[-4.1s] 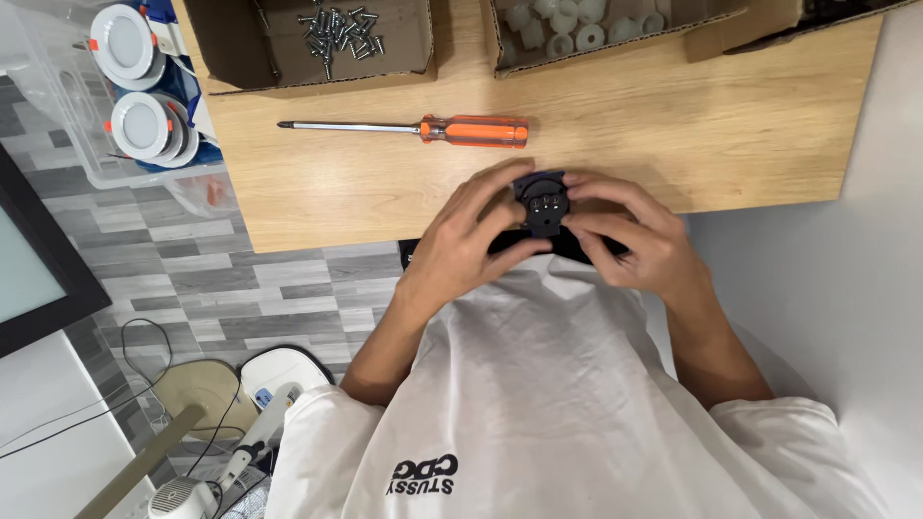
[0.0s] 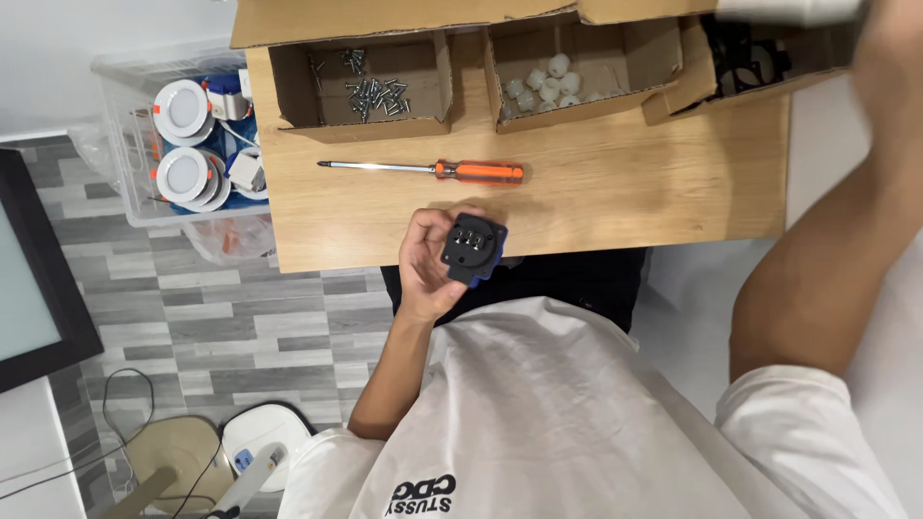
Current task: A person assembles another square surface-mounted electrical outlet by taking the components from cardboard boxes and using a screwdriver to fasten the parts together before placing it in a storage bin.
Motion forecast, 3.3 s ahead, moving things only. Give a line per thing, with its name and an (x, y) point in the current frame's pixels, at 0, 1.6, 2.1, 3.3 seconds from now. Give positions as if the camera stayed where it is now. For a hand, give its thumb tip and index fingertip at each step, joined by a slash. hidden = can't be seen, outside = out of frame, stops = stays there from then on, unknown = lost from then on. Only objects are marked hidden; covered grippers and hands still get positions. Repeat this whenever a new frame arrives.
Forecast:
blue outlet socket with flip lid: (475, 248) (530, 229) stops
white square outlet housing: (786, 10) (533, 202) (543, 204) (531, 219)
left hand: (467, 298)/(450, 232) (543, 256)/(527, 223) (552, 256)/(544, 219) (550, 257)/(539, 219)

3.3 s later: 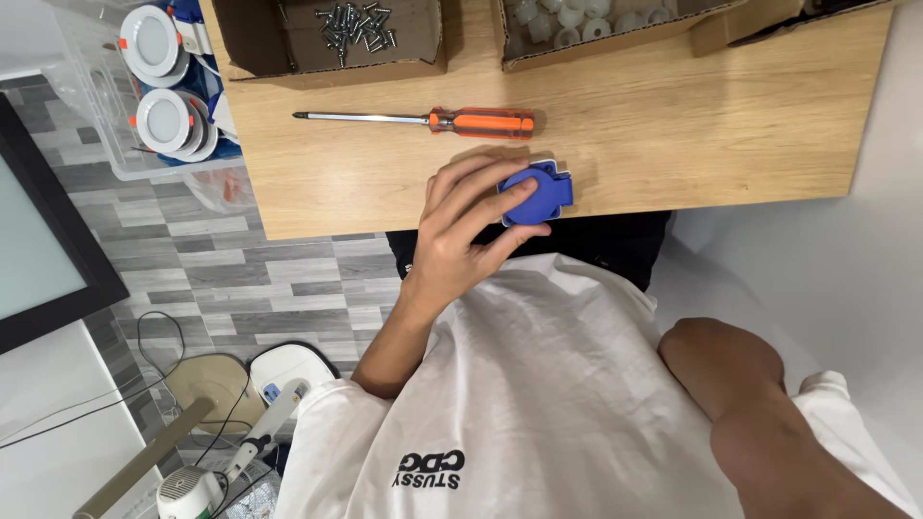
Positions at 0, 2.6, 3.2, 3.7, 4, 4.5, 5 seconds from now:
blue outlet socket with flip lid: (535, 195) (530, 197) (528, 198) (519, 209) (521, 218) (524, 239) (535, 263)
white square outlet housing: (531, 185) (513, 198) (497, 204) (504, 196) (519, 187) (534, 197) (550, 221)
white plastic cable gland cap: hidden hidden (586, 174) (570, 185) (570, 202) (571, 207) (587, 238)
left hand: (553, 229)/(540, 186) (552, 233)/(540, 191) (543, 231)/(516, 167) (540, 238)/(505, 175) (542, 242)/(509, 186) (543, 249)/(516, 208) (551, 267)/(528, 230)

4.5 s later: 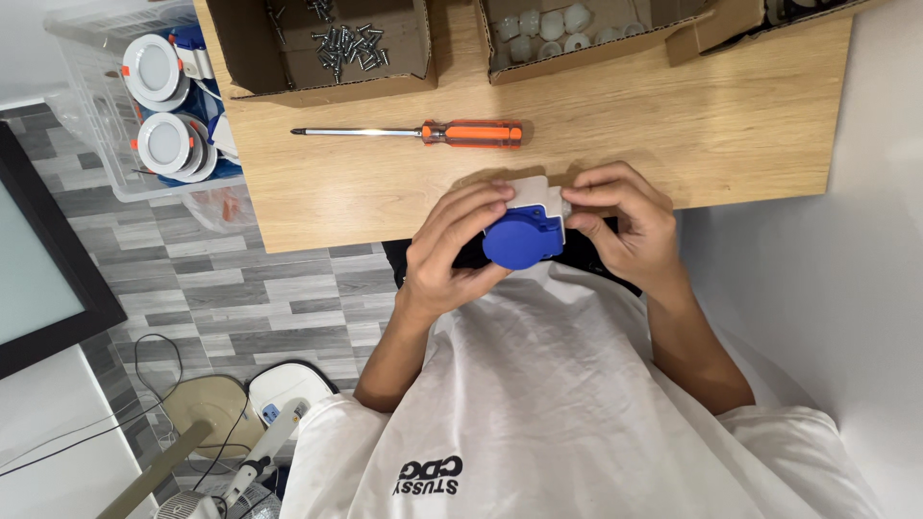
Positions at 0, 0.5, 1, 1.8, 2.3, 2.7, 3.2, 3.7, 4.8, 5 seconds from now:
blue outlet socket with flip lid: (521, 238) (532, 261) (529, 254) (514, 261) (522, 194) (523, 195) (526, 196) (521, 212) stops
white square outlet housing: (529, 198) (545, 220) (534, 211) (510, 247) (492, 206) (493, 206) (495, 210) (511, 225) stops
white plastic cable gland cap: (565, 209) (581, 235) (574, 215) (562, 249) hidden hidden hidden hidden hidden hidden
orange-handled screwdriver: (430, 133) (430, 133) (430, 133) (491, 128) (421, 14) (389, 14) (452, 43) (683, 137) (707, 200) (727, 209)
small silver screw: hidden hidden hidden hidden hidden hidden (295, 27) (387, 116) (470, 227) (481, 233)
left hand: (539, 248)/(512, 209) (547, 265)/(524, 229) (542, 265)/(520, 227) (532, 289)/(507, 230) (543, 230)/(509, 170) (544, 229)/(512, 172) (546, 230)/(516, 173) (495, 225)/(452, 170) (486, 234)/(481, 225) (497, 232)/(492, 226)
right hand: (574, 214)/(574, 195) (602, 257)/(596, 232) (592, 207)/(581, 234) (554, 146)/(569, 108) (482, 52)/(488, 27) (441, 47)/(443, 18) (530, 67)/(553, 27) (878, 160)/(885, 99) (896, 204)/(793, 154) outside/(842, 103)

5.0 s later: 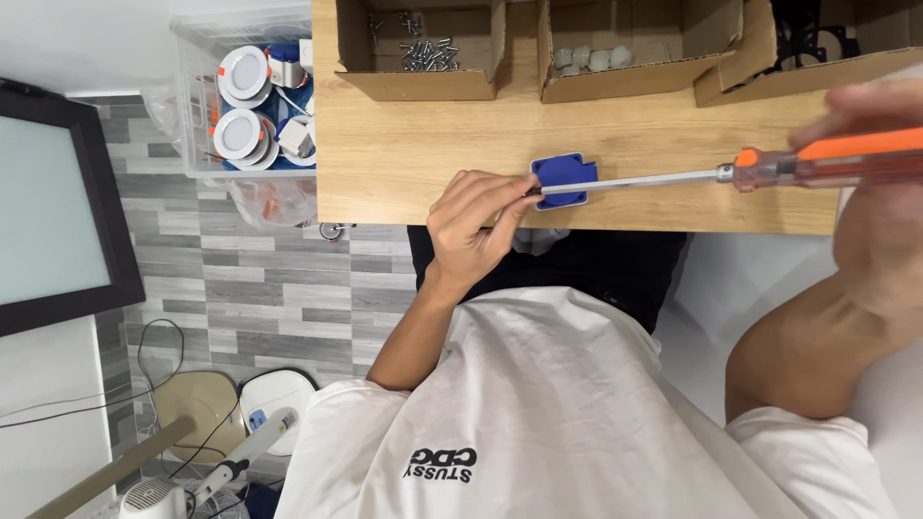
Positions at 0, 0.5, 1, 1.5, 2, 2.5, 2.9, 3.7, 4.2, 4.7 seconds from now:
orange-handled screwdriver: (746, 170) (754, 101) (686, 96) (652, 105) (666, 113) (657, 122) (653, 119) (647, 137) (643, 126) (645, 123)
small silver screw: (526, 192) (588, 144) (594, 141) (594, 142) (593, 142) (590, 149) (592, 139) stops
left hand: (538, 201)/(536, 192) (595, 218)/(557, 156) (591, 223)/(572, 160) stops
right hand: outside/(845, 105) (876, 93)/(813, 36) (735, 86)/outside (644, 119)/outside (711, 135)/outside (636, 140)/(714, 12) (707, 128)/(709, 10) (710, 149)/(662, 91) (601, 160)/(684, 58) (659, 160)/(683, 39)

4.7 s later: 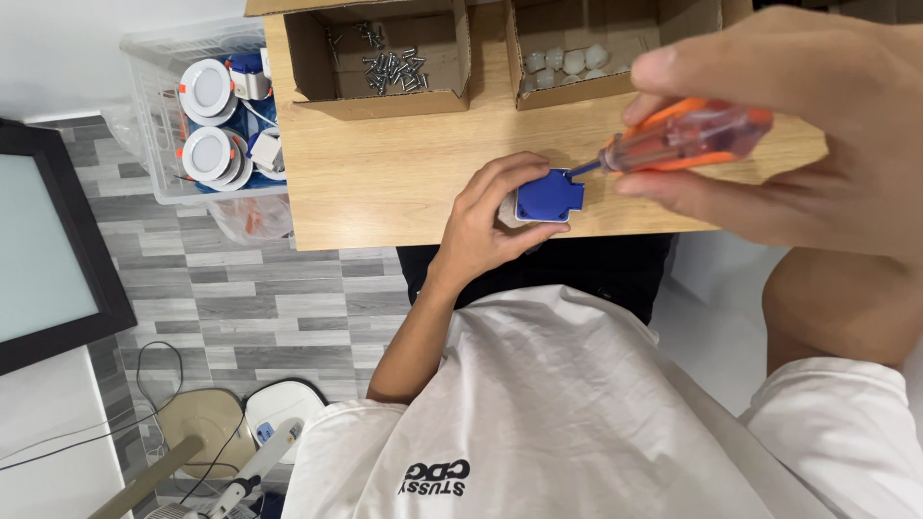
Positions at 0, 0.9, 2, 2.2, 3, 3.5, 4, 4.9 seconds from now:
orange-handled screwdriver: (614, 156) (612, 172) (614, 167) (617, 165) (599, 173) (600, 166) (594, 163) (454, 46)
right hand: (632, 190)/(648, 69) (598, 198)/(639, 87) (569, 211)/(634, 102) (670, 181)/(608, 117) (684, 173)/(604, 141) (600, 197)/(613, 119) (586, 176)/(658, 106) (488, 68)/(497, 31)

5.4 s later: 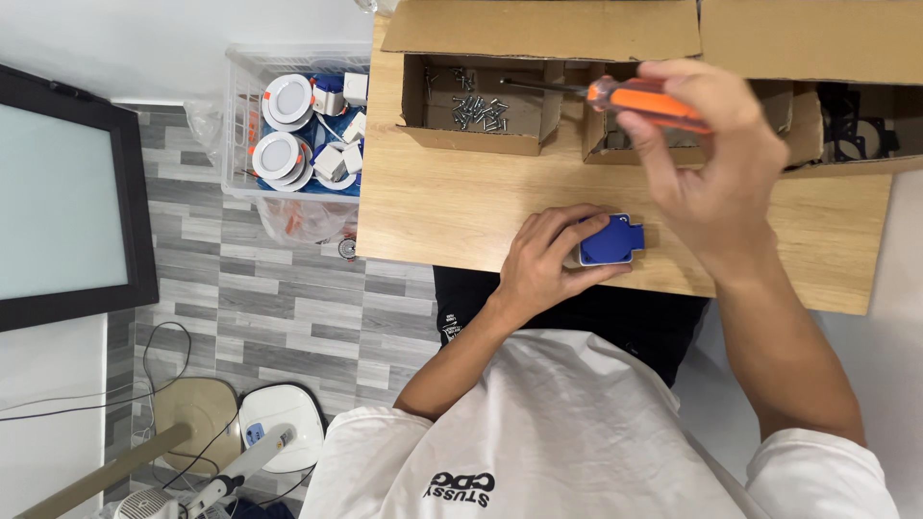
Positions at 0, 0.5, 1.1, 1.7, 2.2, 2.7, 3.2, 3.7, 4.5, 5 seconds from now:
orange-handled screwdriver: (598, 94) (731, 132) (761, 220) (763, 232) (765, 239) (825, 287) (772, 271) (724, 253) (722, 270) (723, 265)
small silver screw: (503, 82) (529, 118) (546, 208) (550, 220) (558, 235) (608, 276) (633, 264) (645, 258) stops
left hand: (631, 275)/(607, 227) (585, 262)/(566, 211) (552, 225)/(543, 209) (554, 231)/(556, 221) (562, 245)/(566, 234) (605, 301)/(599, 251) (603, 281)/(627, 242) (603, 282)/(625, 242) (616, 290)/(618, 224) (616, 292)/(617, 225)
right hand: (632, 121)/(679, 93) (809, 151)/(902, 130) (849, 240)/outside (852, 253)/outside (863, 257)/(857, 231) outside (867, 294)/(882, 240) (741, 275)/(794, 224) (786, 311)/(795, 249) (676, 300)/(838, 236)

